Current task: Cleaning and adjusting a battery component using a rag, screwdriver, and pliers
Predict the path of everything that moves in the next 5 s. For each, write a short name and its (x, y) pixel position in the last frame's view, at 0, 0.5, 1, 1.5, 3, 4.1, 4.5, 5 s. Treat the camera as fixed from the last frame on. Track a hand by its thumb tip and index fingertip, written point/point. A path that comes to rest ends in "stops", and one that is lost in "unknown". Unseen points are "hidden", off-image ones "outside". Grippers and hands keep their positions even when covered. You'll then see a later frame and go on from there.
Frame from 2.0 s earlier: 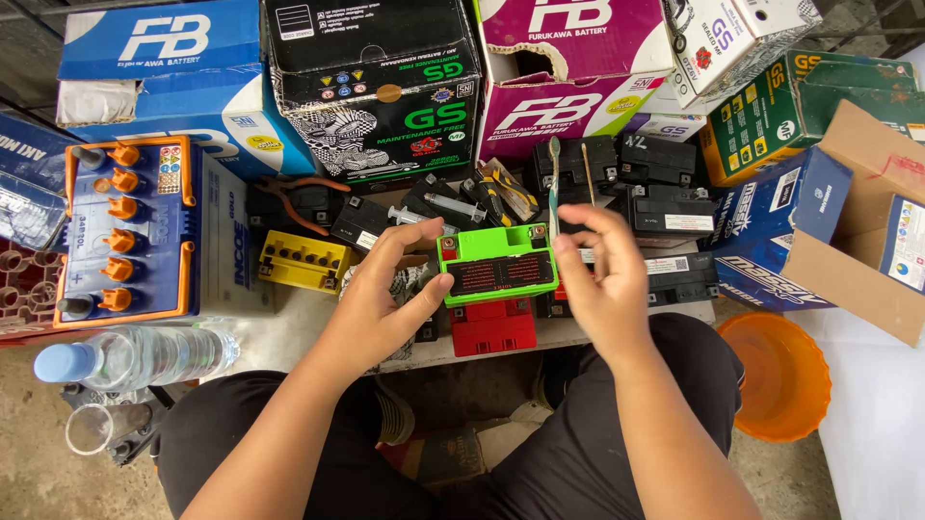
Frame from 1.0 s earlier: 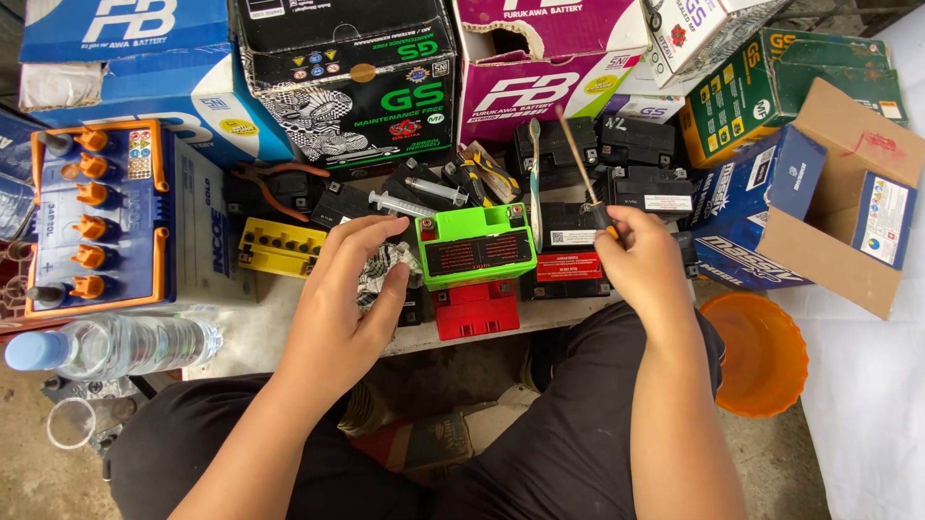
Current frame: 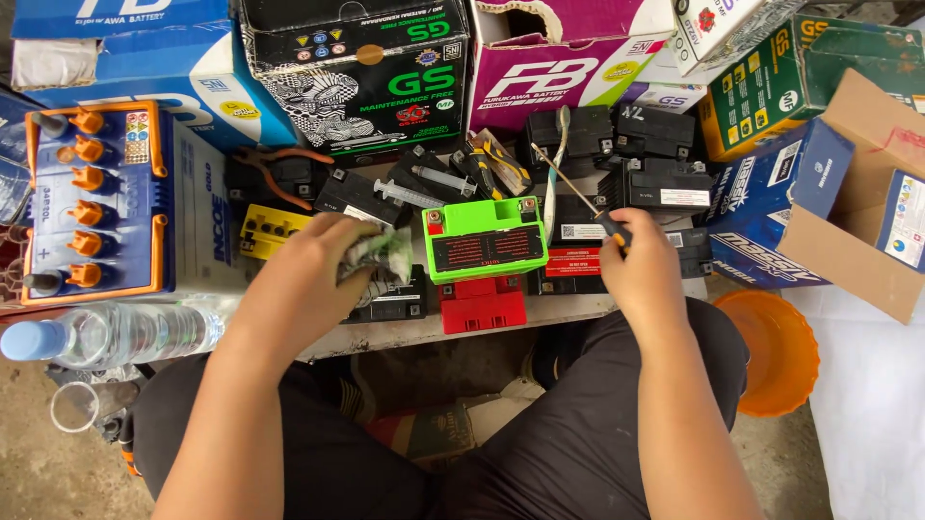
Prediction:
green battery: (484, 238) (484, 238) (484, 238) (484, 238) (505, 235) (495, 238) (484, 233) (456, 251)
black-handled screwdriver: (585, 201) (584, 195) (590, 190) (576, 167) stops
checkered rag: (376, 256) (378, 236) (368, 192) (537, 252) (554, 252) (594, 225) (567, 215) (485, 207)
left hand: (365, 272)/(374, 233) (367, 257)/(369, 213) (359, 223)/(345, 168) (495, 311)/(550, 265) (501, 276)/(493, 196) (508, 286)/(468, 199) (498, 288)/(470, 197) (486, 284)/(455, 210)
right hand: (607, 244)/(611, 221) (603, 229)/(607, 206) (580, 231)/(604, 204) (487, 322)/(558, 245) (550, 240)/(536, 221) (590, 224)/(594, 206) (540, 237)/(566, 192) (484, 263)/(482, 204)

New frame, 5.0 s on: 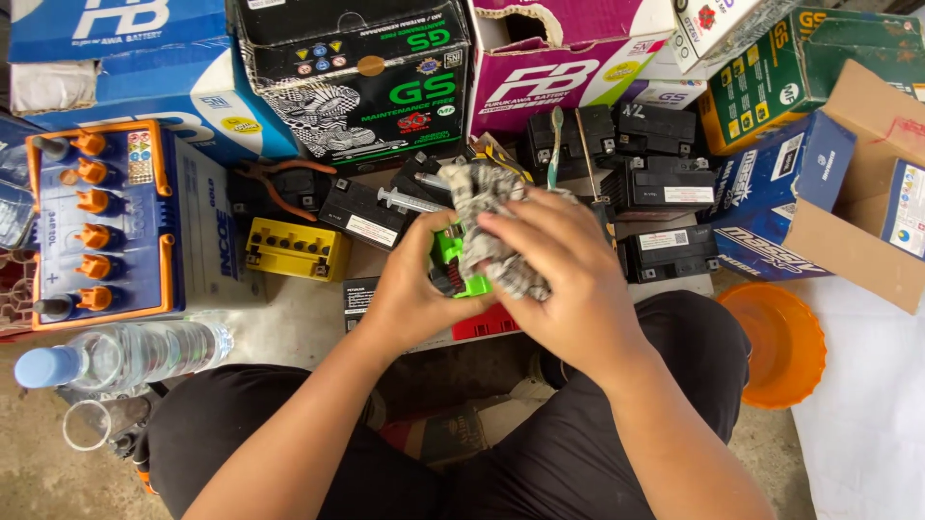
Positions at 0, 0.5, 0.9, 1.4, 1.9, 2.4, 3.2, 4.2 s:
green battery: (462, 263) (483, 256) (484, 255) (469, 260) (463, 261) (462, 261) (473, 259) (481, 260)
checkered rag: (494, 228) (523, 217) (534, 217) (496, 233) (496, 235) (502, 230) (503, 217) (511, 252)
clear plastic syringe: (412, 202) (412, 202) (412, 202) (439, 214) (354, 203) (357, 202) (370, 231) (370, 231)
left hand: (493, 293)/(460, 220) (501, 302)/(460, 225) (402, 301)/(437, 222) (424, 220)/(433, 205) (359, 223)/(342, 199) (366, 216)/(352, 168) (484, 308)/(460, 225) (482, 312)/(462, 234)
right hand: (491, 275)/(487, 217) (526, 257)/(516, 192) (536, 252)/(532, 188) (532, 279)/(486, 221) (530, 277)/(487, 221) (522, 275)/(493, 214) (518, 254)/(497, 194) (523, 296)/(507, 240)

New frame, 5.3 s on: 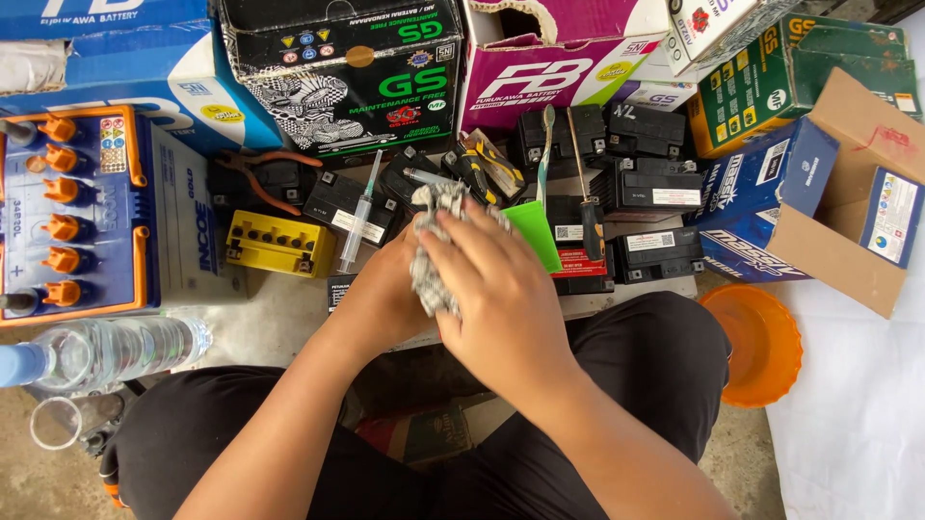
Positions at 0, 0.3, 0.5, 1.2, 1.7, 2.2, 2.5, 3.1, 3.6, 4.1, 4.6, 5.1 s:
green battery: (523, 235) (469, 258) (465, 259) (471, 255) (521, 239) (467, 254) (479, 255) (485, 253) (519, 238) (530, 235) (495, 252) (489, 257)
checkered rag: (439, 243) (512, 245) (497, 218) (509, 208) (462, 260) (490, 253) (527, 232) (541, 235) (457, 264) (448, 251) (567, 252) (556, 244)
left hand: (452, 303)/(443, 231) (467, 318)/(444, 249) (469, 315)/(437, 246) (470, 313)/(439, 244) (459, 305)/(445, 240) (459, 316)/(447, 238) (467, 315)/(444, 242) (465, 315)/(447, 243) (444, 298)/(451, 235) (457, 314)/(446, 236) (485, 311)/(462, 226) (493, 263)/(454, 202)
right hand: (452, 299)/(424, 230) (519, 299)/(506, 243) (500, 260)/(487, 192) (512, 247)/(510, 177) (479, 319)/(453, 257) (493, 291)/(469, 255) (528, 264)/(527, 182) (545, 273)/(547, 207) (468, 325)/(438, 260) (455, 279)/(431, 229) (576, 241)/(567, 211) (568, 235)/(559, 206)

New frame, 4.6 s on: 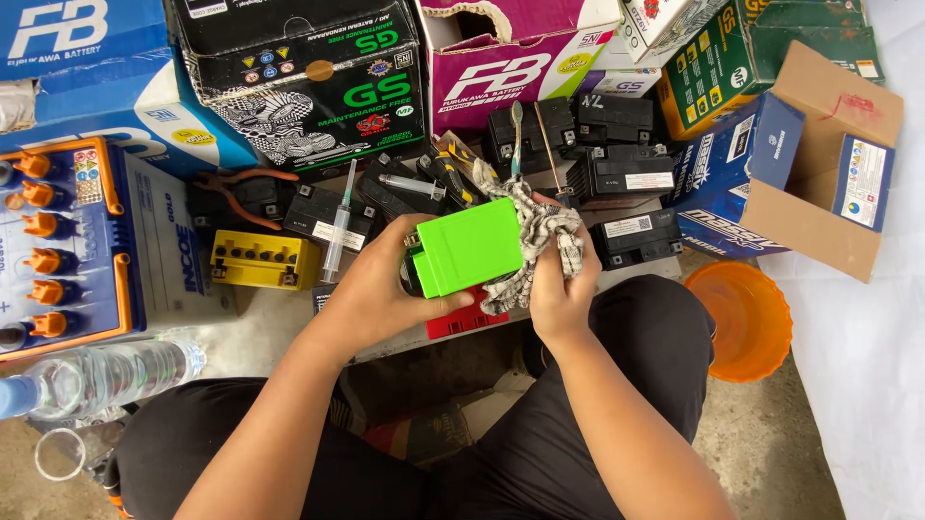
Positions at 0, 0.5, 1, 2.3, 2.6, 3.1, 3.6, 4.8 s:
green battery: (468, 248) (462, 254) (454, 257) (445, 244) (441, 253) (450, 245) (451, 240) (468, 224)
checkered rag: (538, 243) (525, 236) (507, 232) (473, 251) (457, 205) (493, 225) (474, 270) (428, 236)
left hand: (463, 306)/(434, 225) (465, 259)/(426, 203) (457, 233)/(433, 203) (444, 315)/(407, 177) (447, 317)/(409, 176) (437, 314)/(422, 190) (432, 317)/(424, 190) (431, 317)/(390, 165)
right hand: (546, 231)/(534, 203) (535, 225)/(525, 199) (509, 214)/(513, 183) (494, 306)/(457, 252) (469, 240)/(448, 177) (497, 268)/(482, 210) (495, 325)/(455, 276) (436, 289)/(409, 246)

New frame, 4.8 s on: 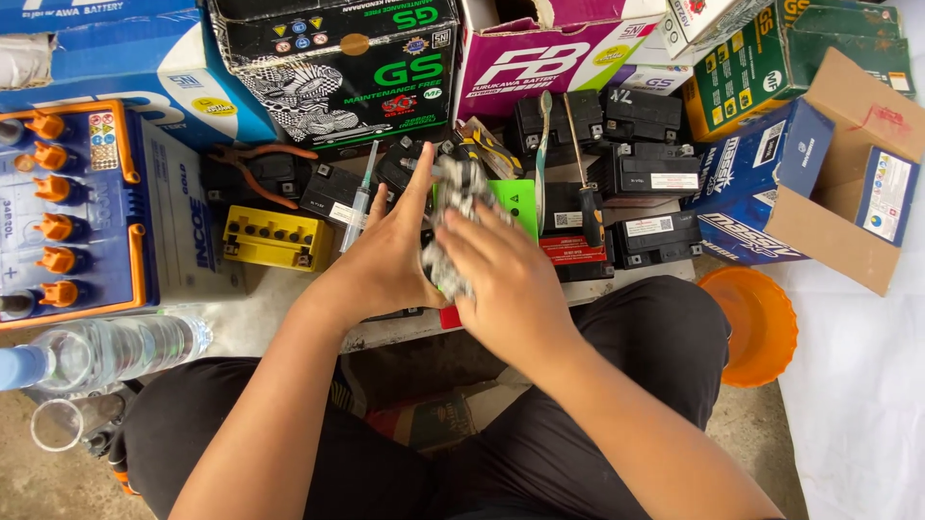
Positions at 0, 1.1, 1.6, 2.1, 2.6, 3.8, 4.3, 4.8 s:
green battery: (499, 214) (481, 235) (503, 218) (473, 234) (479, 232) stops
checkered rag: (457, 224) (511, 252) (462, 234) (513, 223) (521, 249) (521, 358) (542, 305) (532, 304)
left hand: (453, 307)/(424, 148) (455, 311)/(453, 175) (454, 312)/(452, 180) (457, 308)/(451, 175) (458, 308)/(450, 176) (466, 306)/(453, 177) (462, 285)/(492, 231) (463, 266)/(492, 258)
right hand: (460, 278)/(437, 233) (514, 295)/(495, 255) (463, 293)/(444, 238) (519, 243)/(503, 202) (522, 271)/(510, 231) (533, 347)/(529, 314) (554, 296)/(559, 265) (540, 289)/(550, 259)

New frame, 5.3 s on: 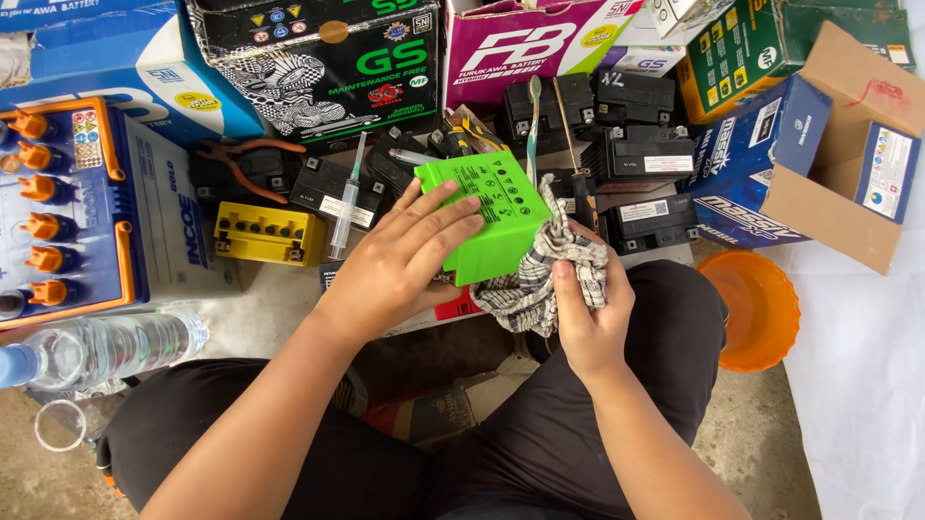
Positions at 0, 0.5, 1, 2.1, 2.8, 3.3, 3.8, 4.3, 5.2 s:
green battery: (484, 217) (482, 236) (452, 229) (507, 187) (460, 226) (472, 221) (479, 197) (446, 229) (429, 222)
checkered rag: (546, 274) (551, 243) (492, 196) (440, 216) (503, 198) (524, 220) (469, 219) (476, 208) (452, 235)
left hand: (464, 274)/(482, 221) (474, 283)/(462, 199) (464, 274)/(445, 186) (435, 259)/(413, 141) (475, 274)/(449, 192) (474, 277)/(453, 191) (446, 257)/(449, 193) (460, 281)/(446, 187) (433, 279)/(446, 202)
right hand: (559, 260)/(566, 230) (549, 222)/(558, 195) (494, 237)/(474, 184) (457, 273)/(421, 208) (512, 227)/(499, 171) (529, 249)/(519, 193) (462, 286)/(431, 226) (483, 247)/(467, 192) (415, 273)/(432, 195)

